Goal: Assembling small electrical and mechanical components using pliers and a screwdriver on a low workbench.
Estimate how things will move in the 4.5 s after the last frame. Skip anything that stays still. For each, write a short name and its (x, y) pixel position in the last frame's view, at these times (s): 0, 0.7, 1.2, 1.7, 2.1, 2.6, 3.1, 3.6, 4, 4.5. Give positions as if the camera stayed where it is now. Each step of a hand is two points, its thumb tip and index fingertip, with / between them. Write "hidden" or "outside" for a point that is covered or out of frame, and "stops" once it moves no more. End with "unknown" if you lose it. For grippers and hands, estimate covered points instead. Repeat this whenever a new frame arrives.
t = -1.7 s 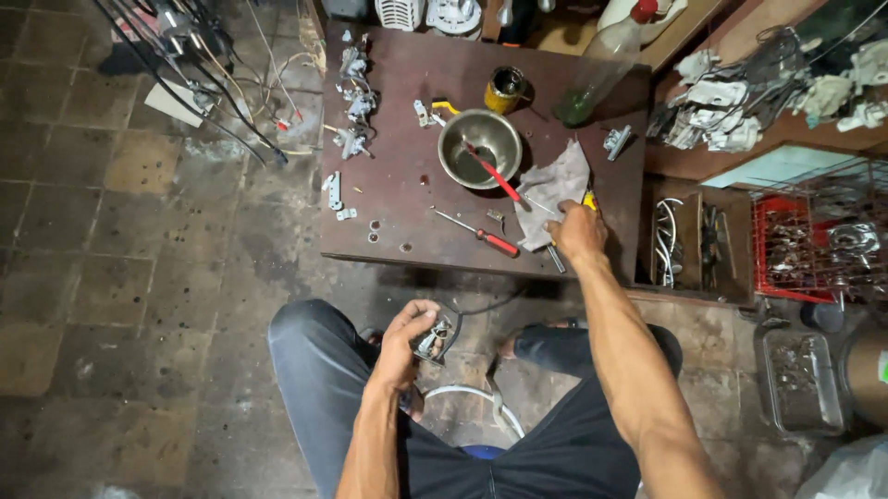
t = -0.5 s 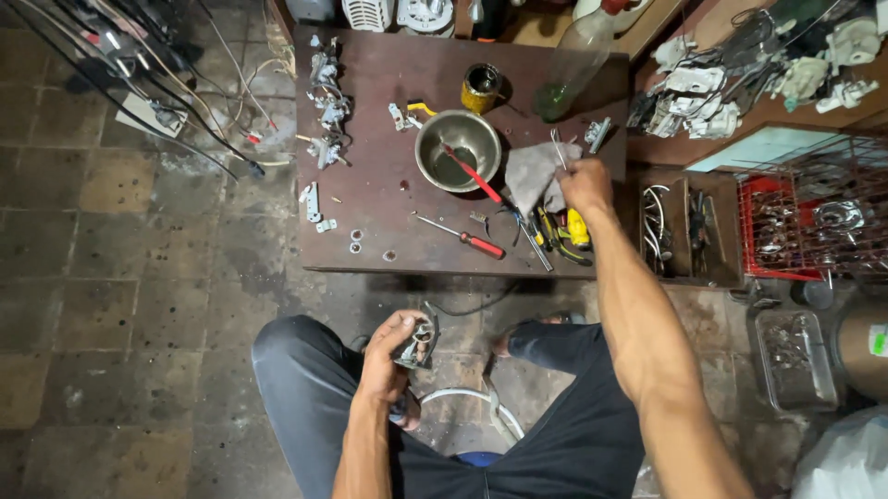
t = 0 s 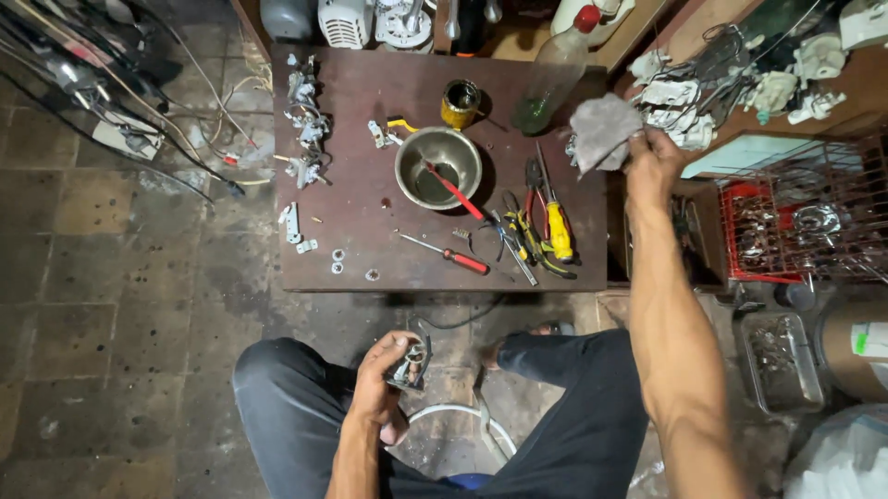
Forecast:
metal valve assembly with black wire: (409, 365) (406, 361) (412, 363) (406, 366) (398, 362) (390, 378) (395, 378) (395, 377) (394, 373) (383, 371)
grey cloth rag: (604, 132) (557, 137) stops
red-handled pliers: (534, 194) (534, 194) (539, 178) (541, 180) (565, 238) (487, 358) (446, 400) (434, 396) (429, 390) (423, 380)
left hand: (402, 345)/(416, 340) (402, 341)/(414, 336) (406, 346)/(418, 340) (399, 347)/(412, 342) (375, 343)/(398, 328) (349, 343)/(399, 332) (355, 338)/(395, 358) (353, 339)/(390, 358) (356, 340)/(388, 357) (362, 367)/(381, 382)
right hand: (637, 136)/(636, 126) (579, 212)/(584, 205) (542, 199)/(536, 206) (542, 198)/(557, 200) (558, 238)/(562, 245) (497, 373)/(490, 374) (447, 401)/(442, 397) (438, 404)/(431, 391) (443, 397)/(438, 390) (427, 385)/(438, 393)

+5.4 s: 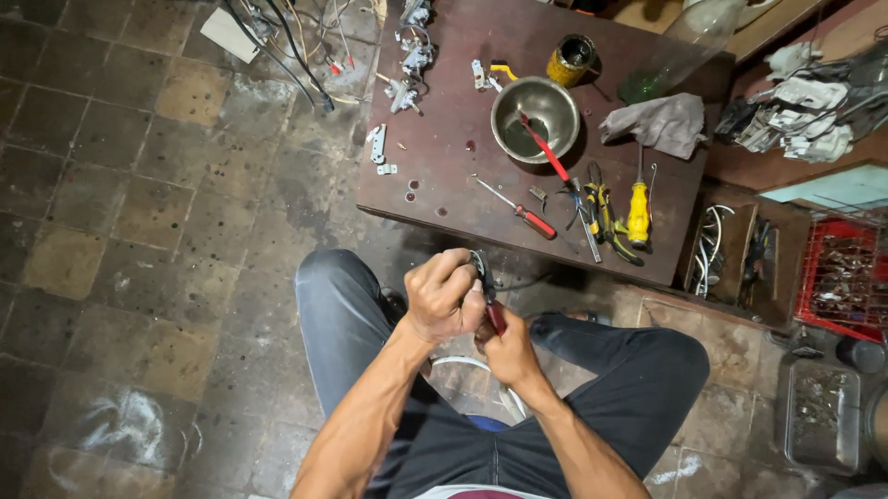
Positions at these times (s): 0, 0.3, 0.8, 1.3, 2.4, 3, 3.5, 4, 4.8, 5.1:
metal valve assembly with black wire: (477, 269) (478, 261) (409, 241) (388, 223) (381, 226) (421, 250) (469, 295) (464, 294) (447, 258) (439, 263)
red-handled pliers: (493, 309) (492, 308) (615, 198) (605, 182) stops
small brass pin: (401, 146) (401, 146) (401, 146) (401, 146) hidden (452, 233) (490, 275) (483, 273) hidden hidden
left hand: (479, 278)/(475, 282) (479, 267)/(473, 276) (360, 221)/(394, 234) (405, 235)/(384, 216) (389, 237)/(370, 216) (435, 261)/(413, 238) (492, 305)/(473, 275) (481, 307)/(468, 272) (460, 264)/(442, 236) (453, 272)/(438, 245)
right hand: (478, 324)/(477, 331) (473, 314)/(474, 329) (601, 205)/(617, 213) (595, 193)/(621, 196) (406, 146)/(408, 146) (459, 240)/(455, 226) (496, 297)/(493, 279) (489, 293)/(485, 281) (524, 254)/(518, 240) (479, 237)/(476, 230)

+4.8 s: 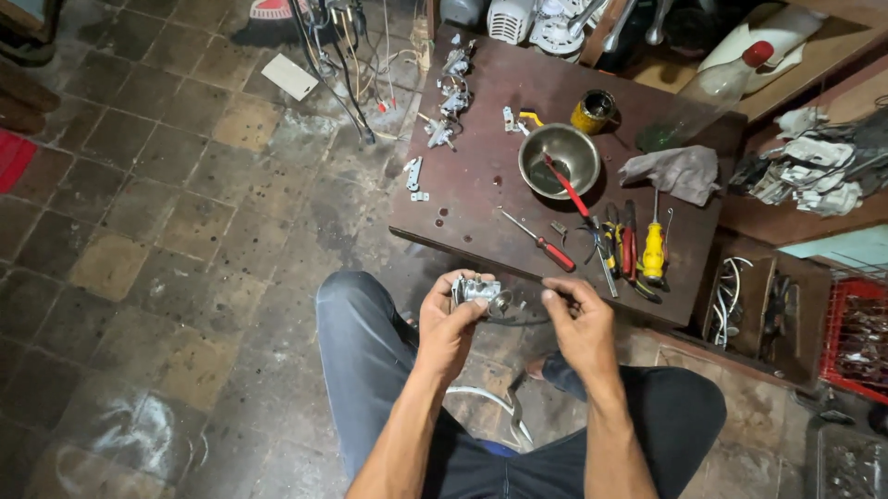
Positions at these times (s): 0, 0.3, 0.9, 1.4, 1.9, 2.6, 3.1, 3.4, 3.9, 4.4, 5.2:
metal valve assembly with black wire: (476, 294) (465, 299) (425, 288) (411, 290) (434, 271) (503, 303) (505, 309) (516, 313) (505, 315) (501, 317) (488, 318)
grey metal bracket plate: (413, 173) (413, 173) (413, 173) (410, 188) (528, 243) (543, 303) (538, 313) (556, 310) (535, 317) (529, 321) (513, 320)
left hand: (488, 300)/(472, 274) (479, 309)/(466, 283) (431, 297)/(425, 276) (414, 296)/(407, 278) (435, 277)/(427, 255) (514, 318)/(509, 286) (516, 324)/(511, 291) (530, 322)/(518, 292) (533, 325)/(520, 296) (528, 326)/(521, 299) (505, 327)/(502, 298)
right hand: (548, 298)/(543, 285) (506, 278)/(503, 271) (433, 237)/(426, 228) (418, 190)/(414, 193) (535, 247)/(538, 250) (540, 332)/(551, 307) (549, 327)/(549, 312) (567, 315)/(573, 306) (548, 324)/(553, 319) (542, 328)/(547, 321) (522, 342)/(522, 332)

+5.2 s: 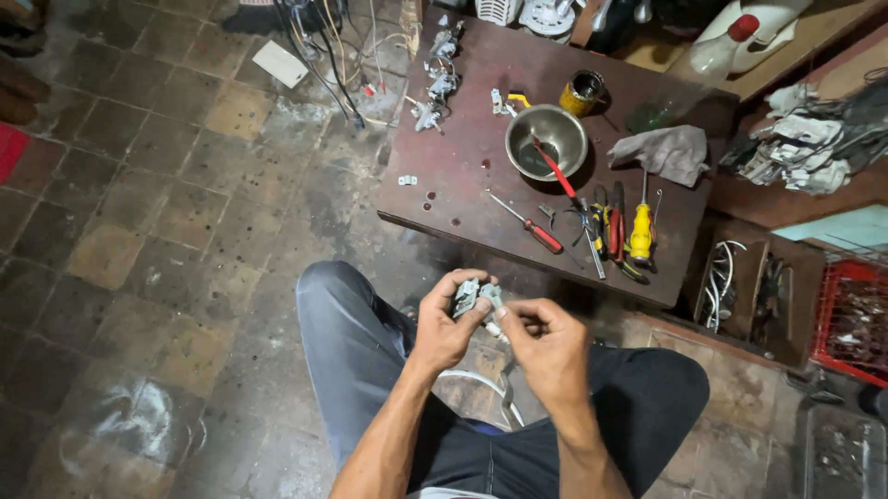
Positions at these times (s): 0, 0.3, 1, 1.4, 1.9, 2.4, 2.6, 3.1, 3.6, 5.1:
metal valve assembly with black wire: (470, 298) (437, 300) (423, 282) (420, 280) (430, 286) (476, 311) (484, 323) (489, 328) (481, 319) (478, 313)
grey metal bracket plate: (493, 298) (451, 305) (434, 284) (432, 280) (442, 286) (487, 316) (497, 328) (503, 332) (495, 322) (474, 306)
red-handled screwdriver: (529, 225) (529, 225) (508, 197) (499, 186) (482, 191) (500, 278) (513, 283) (527, 284) (529, 275) (534, 333)
left hand: (488, 306)/(484, 278) (442, 301)/(444, 278) (422, 270)/(430, 246) (421, 267)/(428, 244) (433, 275)/(435, 250) (476, 303)/(483, 280) (487, 314)/(494, 285) (496, 319)/(508, 289) (493, 306)/(497, 268) (501, 323)/(500, 276)
right hand: (504, 321)/(505, 311) (516, 286)/(516, 278) (495, 191)/(501, 182) (492, 185)/(495, 181) (471, 184)/(481, 182) (498, 279)/(494, 268) (510, 289)/(508, 277) (511, 296)/(515, 289) (527, 281)/(517, 268) (519, 296)/(500, 273)

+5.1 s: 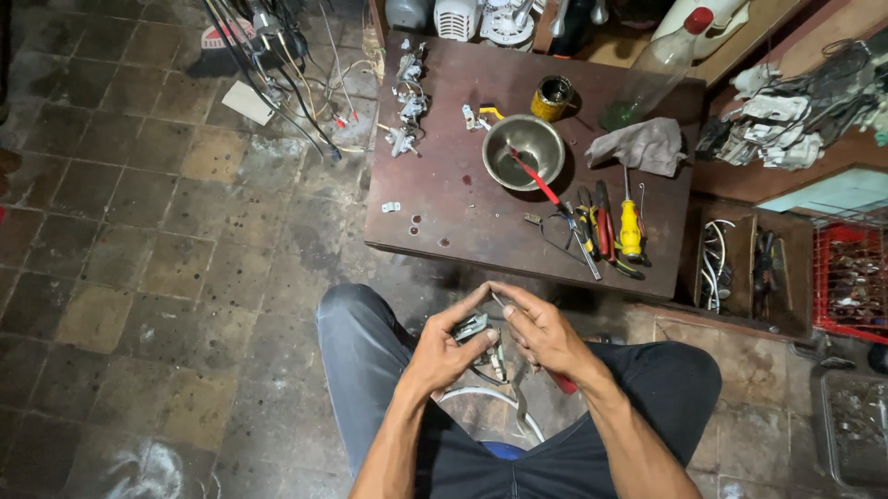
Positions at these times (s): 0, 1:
metal valve assembly with black wire: (475, 334) (467, 352)
left hand: (499, 342)/(492, 294) (480, 365)/(479, 316)
right hand: (514, 311)/(492, 289) (544, 373)/(502, 344)

